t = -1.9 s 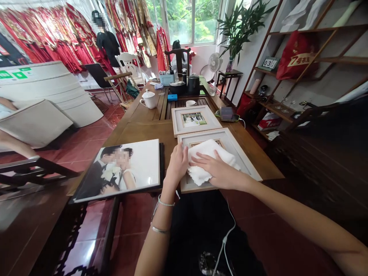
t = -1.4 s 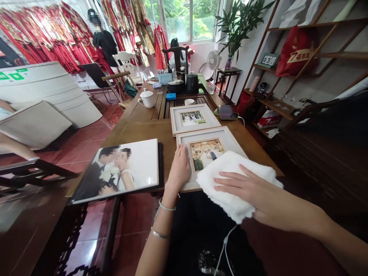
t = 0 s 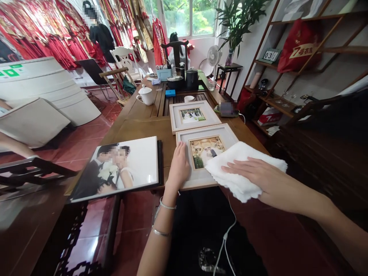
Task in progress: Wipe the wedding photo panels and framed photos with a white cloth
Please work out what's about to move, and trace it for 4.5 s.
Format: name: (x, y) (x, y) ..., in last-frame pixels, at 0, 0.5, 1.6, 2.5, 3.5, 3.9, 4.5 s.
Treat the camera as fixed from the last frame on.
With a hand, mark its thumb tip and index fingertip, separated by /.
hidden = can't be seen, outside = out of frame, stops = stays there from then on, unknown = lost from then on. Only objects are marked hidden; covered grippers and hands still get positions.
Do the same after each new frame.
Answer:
white cloth: (244, 170) (228, 127) (236, 150) (234, 176) (211, 141) (231, 175) (213, 131)
right hand: (258, 189)/(223, 170) (224, 139)/(214, 125) (245, 165)/(221, 152) (248, 191)/(219, 180) (217, 154)/(194, 146) (245, 187)/(216, 183) (212, 143)/(198, 129)

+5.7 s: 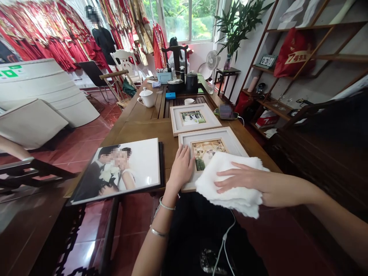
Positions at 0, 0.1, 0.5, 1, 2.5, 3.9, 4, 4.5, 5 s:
white cloth: (231, 182) (244, 179) (234, 136) (232, 157) (231, 178) (236, 168) (237, 154) (222, 130) (226, 164)
left hand: (194, 156)/(192, 148) (194, 156)/(192, 147) (192, 156)/(192, 148) (185, 160)/(191, 147) stops
right hand: (247, 194)/(218, 189) (258, 190)/(229, 186) (240, 150)/(220, 139) (243, 174)/(215, 161) (245, 190)/(219, 181) (247, 178)/(222, 171) (248, 168)/(222, 158) (220, 145)/(207, 133) (239, 179)/(210, 170)

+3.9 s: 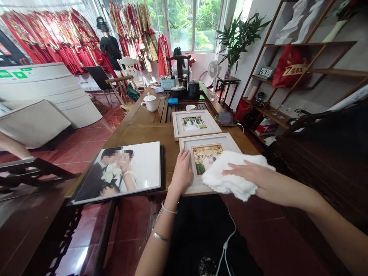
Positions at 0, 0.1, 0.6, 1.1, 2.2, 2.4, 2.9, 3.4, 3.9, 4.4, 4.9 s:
white cloth: (236, 174) (237, 160) (222, 137) (226, 169) (218, 155) (225, 172) (236, 162) (211, 139) (224, 154) (202, 139) (205, 147)
left hand: (186, 166)/(192, 152) (185, 165)/(192, 152) (185, 166)/(191, 152) (185, 165)/(192, 152) (187, 163)/(193, 151) (186, 165)/(191, 152) (186, 164)/(192, 152) (187, 165)/(193, 151) (186, 164)/(191, 151) (187, 162)/(192, 151) (190, 156)/(188, 147)
right hand: (247, 184)/(221, 176) (247, 174)/(222, 163) (220, 151)/(208, 138) (238, 185)/(210, 175) (220, 171)/(202, 159) (235, 191)/(210, 178) (249, 180)/(226, 168) (209, 152)/(198, 141) (231, 168)/(214, 160) (200, 148)/(191, 140) (211, 163)/(191, 151)

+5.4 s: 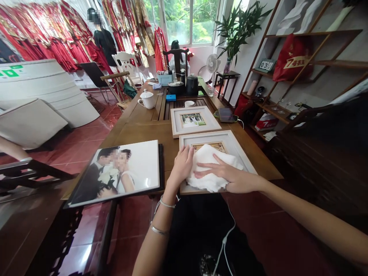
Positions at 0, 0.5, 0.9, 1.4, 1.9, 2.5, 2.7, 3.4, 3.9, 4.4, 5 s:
white cloth: (214, 166) (249, 174) (232, 139) (230, 142) (234, 160) (225, 139) (232, 160) (231, 147) (219, 141) (232, 175) (218, 134)
left hand: (192, 148)/(194, 148) (192, 156)/(193, 149) (189, 158)/(193, 149) (185, 162)/(192, 149) stops
right hand: (223, 186)/(195, 177) (262, 192)/(232, 180) (232, 152)/(221, 139) (229, 155)/(215, 147) (240, 174)/(218, 163) (228, 153)/(211, 142) (240, 175)/(214, 164) (238, 165)/(217, 151) (222, 155)/(204, 145) (246, 185)/(218, 175) (217, 147)/(200, 137)

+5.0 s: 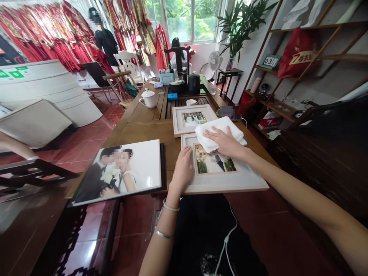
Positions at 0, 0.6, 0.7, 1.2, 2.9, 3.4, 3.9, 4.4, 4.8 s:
white cloth: (220, 133) (238, 177) (233, 166) (209, 134) (248, 165) (233, 132) (242, 178) (231, 138) (228, 141)
right hand: (219, 147)/(201, 136) (248, 186)/(222, 183) (243, 175)/(221, 170) (210, 145)/(195, 134) (258, 177)/(232, 170) (231, 143)/(217, 132) (253, 194)/(224, 178) (231, 148)/(217, 138) (233, 155)/(213, 144)

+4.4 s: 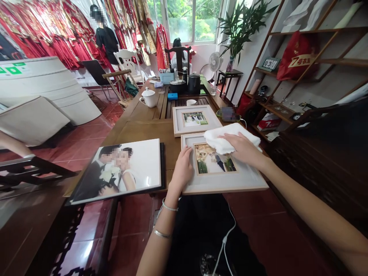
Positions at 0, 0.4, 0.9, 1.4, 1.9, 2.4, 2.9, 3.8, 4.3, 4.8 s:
white cloth: (231, 139) (228, 142) (255, 181) (229, 132) (228, 178) (227, 153) (226, 137) (227, 149) (211, 142) (234, 181)
right hand: (230, 149)/(217, 139) (233, 156)/(213, 144) (259, 191)/(239, 180) (230, 143)/(217, 132) (236, 188)/(212, 182) unknown

